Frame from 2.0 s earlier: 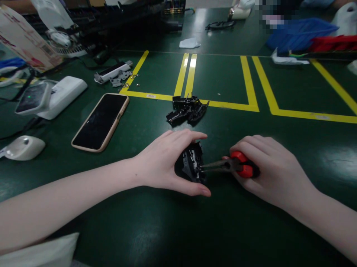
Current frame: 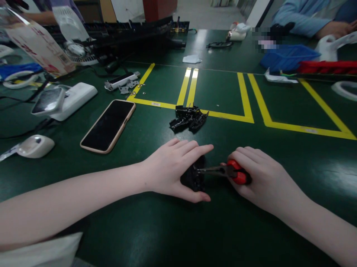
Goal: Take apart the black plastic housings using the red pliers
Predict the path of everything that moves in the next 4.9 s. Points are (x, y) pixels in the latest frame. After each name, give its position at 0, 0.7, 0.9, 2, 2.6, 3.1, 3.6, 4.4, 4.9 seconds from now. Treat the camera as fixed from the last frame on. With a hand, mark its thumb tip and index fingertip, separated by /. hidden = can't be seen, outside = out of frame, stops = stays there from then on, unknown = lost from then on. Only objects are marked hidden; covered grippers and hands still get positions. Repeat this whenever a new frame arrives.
red-handled pliers: (229, 171) (229, 170) (231, 169) (269, 151) (260, 151) (230, 153) (232, 151) stops
smartphone in beige case: (109, 125) (109, 125) (109, 125) (109, 125) (109, 125) (109, 125) (109, 125) (118, 118) (116, 160)
left hand: (210, 201)/(212, 146) (205, 201)/(217, 151) (206, 203)/(217, 150) (236, 171)/(228, 165) (202, 166)/(206, 173) unknown
right hand: (232, 172)/(231, 168) (230, 168)/(228, 163) (233, 168)/(229, 162) (245, 150)/(249, 152) (239, 154)/(243, 151) (221, 160)/(228, 143) (226, 185)/(223, 183) (129, 216)/(114, 211) (125, 187)/(128, 166)

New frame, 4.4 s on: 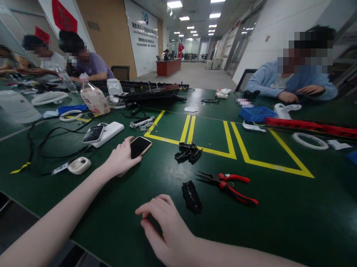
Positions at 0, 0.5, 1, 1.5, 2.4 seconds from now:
smartphone in beige case: (137, 148) (138, 179) (145, 193) (147, 194) (149, 191)
left hand: (142, 157)/(133, 138) (136, 194)/(125, 157) (146, 220)/(127, 172) (150, 219)/(127, 173) (152, 217)/(133, 171)
right hand: (147, 221)/(137, 216) (148, 196)/(146, 185) (150, 197)/(146, 213) (153, 201)/(151, 215) (154, 197)/(156, 213)

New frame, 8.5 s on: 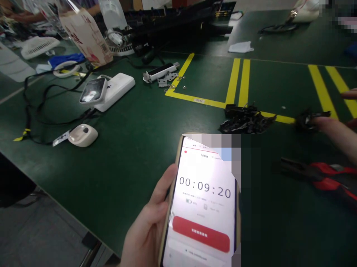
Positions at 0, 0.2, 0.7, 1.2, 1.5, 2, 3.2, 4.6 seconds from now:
red-handled pliers: (318, 175) (318, 175) (318, 175) (318, 175) (318, 175) (318, 175) (318, 175) (341, 179)
smartphone in beige case: (203, 208) (202, 204) (210, 201) (217, 206) (215, 211) (163, 176) (167, 123) (174, 123)
black plastic housing: (260, 124) (260, 124) (260, 124) (260, 124) (260, 124) (260, 124) (260, 124) (269, 178)
left hand: (162, 198)/(171, 166) (166, 203)/(171, 166) (168, 197)/(179, 165) (179, 192)/(190, 166) (177, 192)/(183, 168) (162, 162)/(149, 133) (208, 110)/(207, 93) (269, 184)/(285, 175)

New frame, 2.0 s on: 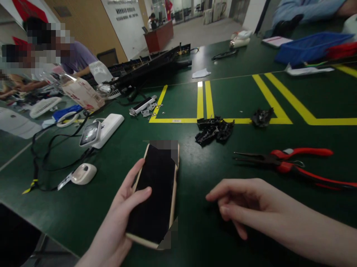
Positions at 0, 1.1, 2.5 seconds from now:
red-handled pliers: (278, 160) (278, 160) (293, 160)
smartphone in beige case: (155, 193) (144, 148) (150, 147)
black plastic housing: (225, 131) (225, 131) (242, 173)
left hand: (150, 180)/(138, 158) (179, 129)/(176, 116) (239, 178)/(247, 167)
right hand: (214, 203)/(206, 203) (317, 201)/(292, 182) (315, 176)/(318, 145)

